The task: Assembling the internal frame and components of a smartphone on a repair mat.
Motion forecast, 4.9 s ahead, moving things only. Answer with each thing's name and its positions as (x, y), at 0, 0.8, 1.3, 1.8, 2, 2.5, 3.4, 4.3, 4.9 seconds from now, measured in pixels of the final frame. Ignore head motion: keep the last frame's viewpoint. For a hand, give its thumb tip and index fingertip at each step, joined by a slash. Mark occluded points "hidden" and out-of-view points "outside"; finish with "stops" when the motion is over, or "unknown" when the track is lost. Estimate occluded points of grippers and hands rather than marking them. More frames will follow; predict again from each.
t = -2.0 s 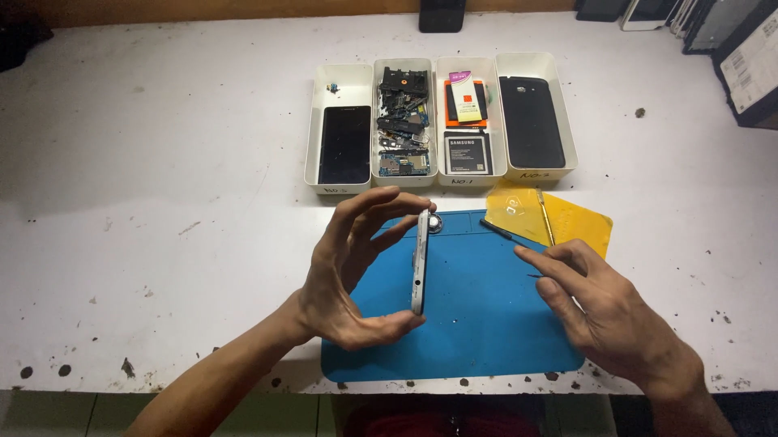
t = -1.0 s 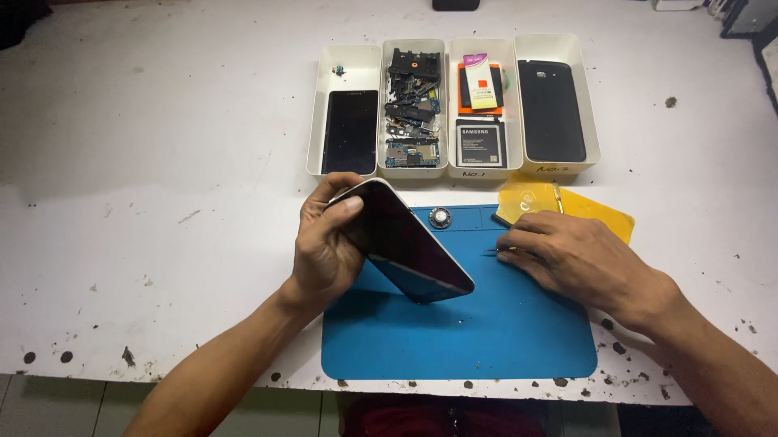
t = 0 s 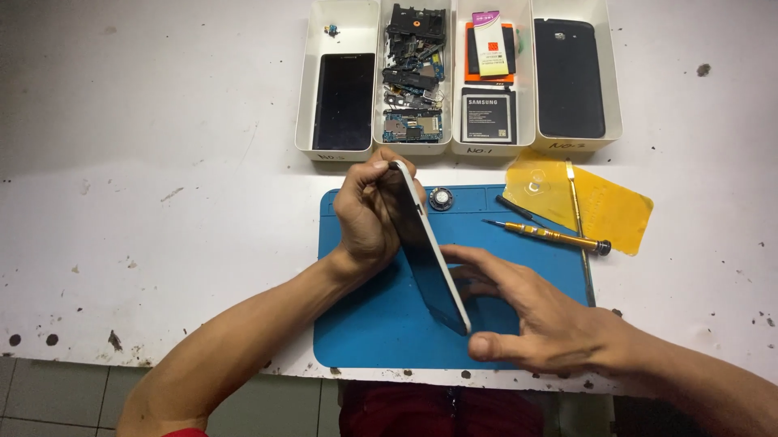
white-edged smartphone: (428, 249) (469, 256) (468, 257) (469, 258) (469, 258) (466, 266) (472, 264) (470, 268) (467, 269)
left hand: (379, 162)/(401, 178) (459, 212)/(470, 156) (461, 226)/(470, 163) (460, 231)/(472, 164) (459, 232)/(469, 165) (460, 240)/(476, 159) (461, 262)/(465, 158) (462, 256)/(463, 162) (478, 258)/(472, 160)
right hand: (469, 343)/(439, 250) (476, 303)/(463, 217) (472, 307)/(466, 213) (470, 305)/(464, 214) (472, 303)/(465, 214) (463, 314)/(459, 214) (482, 320)/(463, 223) (481, 323)/(463, 224) (470, 328)/(461, 225)

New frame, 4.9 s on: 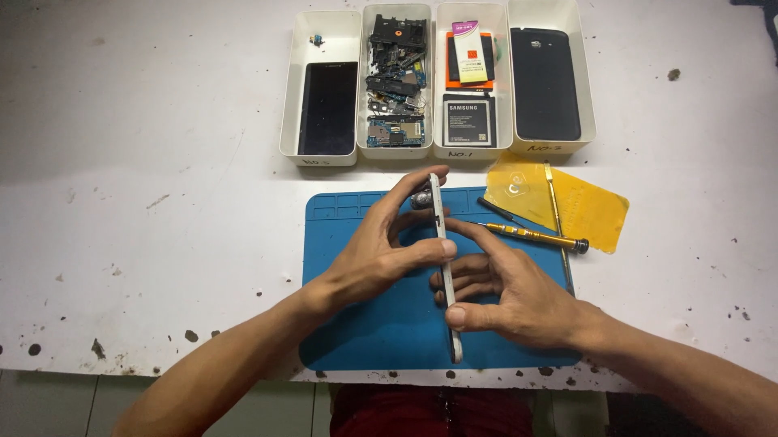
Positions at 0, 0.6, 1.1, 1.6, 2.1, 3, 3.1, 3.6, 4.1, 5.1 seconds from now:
white-edged smartphone: (446, 267) (448, 293) (446, 295) (446, 295) (444, 295) (440, 291) (439, 291) (435, 292) (435, 293) (422, 290)
long metal pry spatula: (559, 227) (560, 234) (585, 187) (573, 207) (611, 220) (609, 165) (608, 166) (599, 155) (617, 189) (628, 168)
left hand: (453, 254)/(449, 162) (463, 266)/(461, 210) (462, 267)/(462, 207) (463, 268)/(466, 205) (462, 267)/(467, 203) (458, 261)/(464, 202) (456, 260)/(469, 202) (460, 259)/(475, 191) (460, 264)/(479, 194) (453, 264)/(474, 189)
right hand: (450, 325)/(443, 226) (536, 207)/(563, 215) (597, 157)/(579, 173) (590, 199)/(549, 176) (579, 222)/(514, 222) (513, 197)/(500, 187) (512, 197)/(499, 187) (503, 203)/(485, 199) (506, 217)/(489, 205) (558, 228)/(534, 228)

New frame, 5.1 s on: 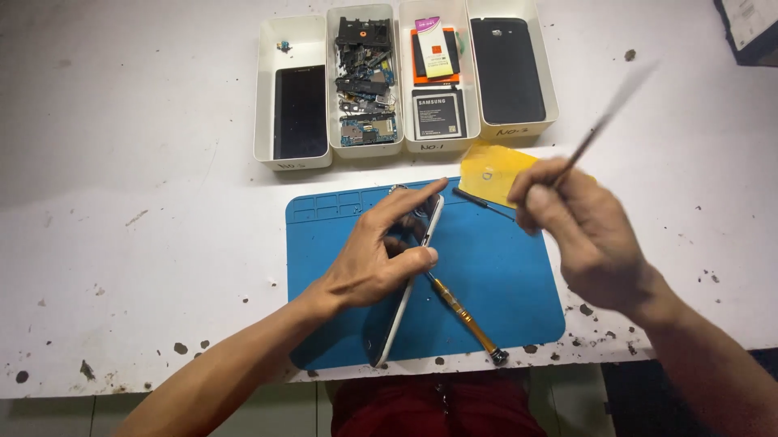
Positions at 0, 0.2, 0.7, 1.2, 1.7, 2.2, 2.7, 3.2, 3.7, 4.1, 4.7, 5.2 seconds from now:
white-edged smartphone: (404, 282) (399, 280) (391, 259) (399, 262) (411, 256) (416, 256) (416, 256) (417, 256) (416, 255) (414, 256) (424, 253) (423, 246)
gold precision screwdriver: (463, 316) (463, 316) (510, 253) (506, 222) stops
long metal pry spatula: (583, 146) (504, 281) (573, 247) (669, 200) (595, 208) (560, 251) (563, 242) (593, 249) (588, 246) (584, 247) (567, 277) (546, 290)
left hand: (431, 253)/(446, 179) (423, 253)/(437, 177) (420, 259)/(445, 211) (418, 274)/(458, 233) (410, 273)/(444, 235) (381, 270)/(436, 235) (379, 261)/(415, 237) (388, 262)/(406, 248) (382, 259)/(402, 251) (381, 261)/(409, 246) (391, 262)/(400, 257) (390, 262)/(400, 255)
right hand: (527, 209)/(505, 212) (456, 327)/(487, 313) (516, 279)/(515, 266) (599, 220)/(574, 202) (574, 243)/(567, 215) (515, 267)/(491, 243) (502, 271)/(471, 253) (513, 266)/(471, 246) (516, 274)/(460, 246) (520, 271)/(459, 245) (483, 276)/(460, 248) (479, 263)/(446, 236)

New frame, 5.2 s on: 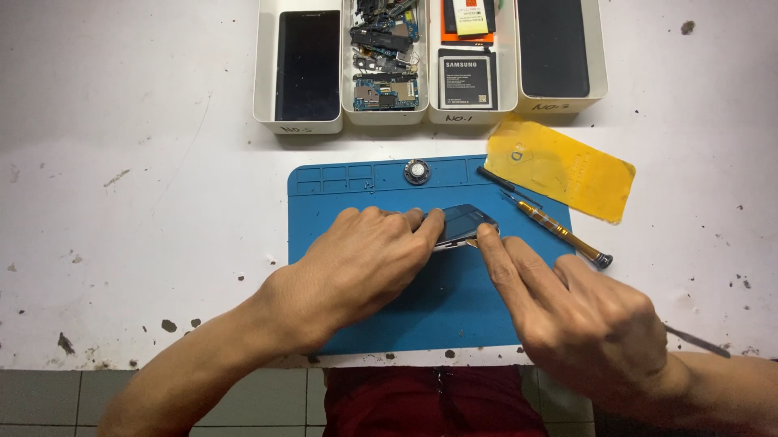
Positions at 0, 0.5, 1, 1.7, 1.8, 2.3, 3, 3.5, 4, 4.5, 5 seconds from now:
white-edged smartphone: (444, 231) (448, 230) (445, 233) (446, 233) (446, 232) (448, 230) (445, 231) (445, 234) (466, 220) (464, 226) (464, 219)
long metal pry spatula: (596, 297) (634, 280) (581, 268) (622, 267) (612, 268) (583, 278) (611, 267) (611, 225) (579, 252) (575, 248) (562, 220)
left hand: (405, 246)/(417, 238) (405, 241)/(418, 236) (403, 250)/(430, 221) (395, 247)/(435, 216) (403, 246)/(432, 221) (404, 244)/(429, 224) (398, 239)/(429, 222) (372, 252)/(431, 226) (423, 257)/(493, 189) (525, 260)/(539, 178) (527, 250)/(538, 166)
right hand: (517, 259)/(480, 225) (548, 247)/(499, 220) (496, 270)/(503, 216) (522, 268)/(535, 255) (514, 266)/(523, 251) (494, 273)/(499, 263) (511, 260)/(533, 266) (521, 235)/(522, 221) (505, 239)/(523, 208) (508, 224)/(543, 197) (518, 208)/(540, 194)

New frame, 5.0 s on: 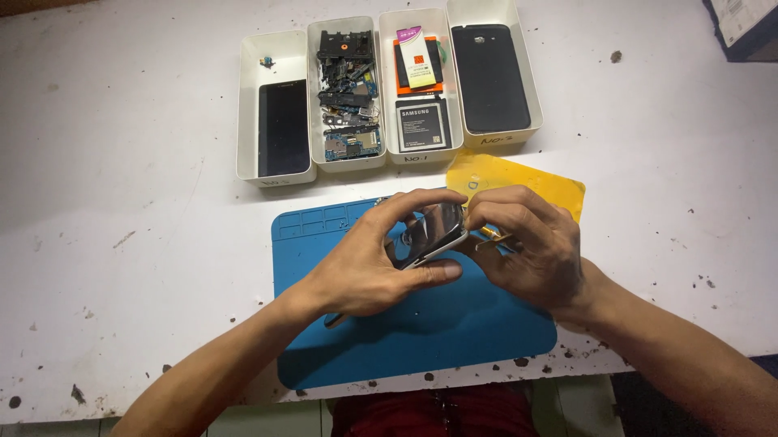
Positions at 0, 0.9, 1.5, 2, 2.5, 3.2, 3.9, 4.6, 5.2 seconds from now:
white-edged smartphone: (408, 249) (392, 260) (394, 256) (395, 254) (388, 254) (379, 253) (381, 269) (392, 278) (385, 270)
long metal pry spatula: (496, 242) (505, 227) (499, 226) (500, 223) (495, 229) (498, 240) (499, 257) (503, 253) (520, 238)
left hand: (459, 271)/(465, 197) (448, 233)/(471, 186) (444, 223)/(470, 183) (439, 258)/(468, 193) (433, 251)/(471, 202) (416, 248)/(468, 220) (421, 275)/(466, 227) (434, 236)/(466, 226) (427, 271)/(469, 229)
right hand: (460, 234)/(472, 221) (452, 232)/(468, 210) (454, 225)/(471, 206) (458, 223)/(474, 206) (454, 228)/(465, 208) (450, 238)/(465, 219) (454, 252)/(472, 229) (453, 257)/(472, 232) (465, 258)/(491, 214)

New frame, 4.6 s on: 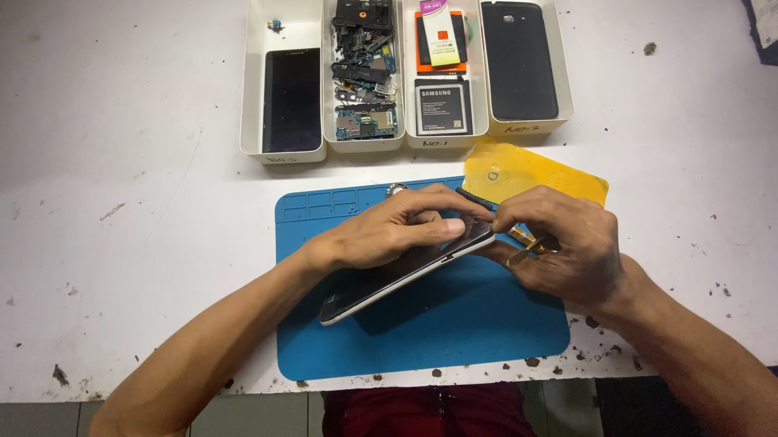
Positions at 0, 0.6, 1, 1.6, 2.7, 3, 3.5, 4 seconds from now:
white-edged smartphone: (407, 269) (401, 261) (401, 261) (397, 259) stops
long metal pry spatula: (529, 250) (548, 235) (584, 174) (647, 172) (647, 224) (641, 242) (638, 265) (628, 309)
left hand: (458, 228)/(489, 218) (449, 265)/(493, 222) (449, 265)/(492, 222) (443, 253)/(491, 219) (445, 258)/(489, 223) (441, 256)/(488, 224) stops
right hand: (472, 251)/(496, 226) (486, 252)/(519, 207) (577, 179)/(599, 150) (560, 212)/(535, 207) (561, 229)/(543, 217) (539, 244)/(525, 225) (530, 250)/(521, 230) (514, 262)/(522, 243)

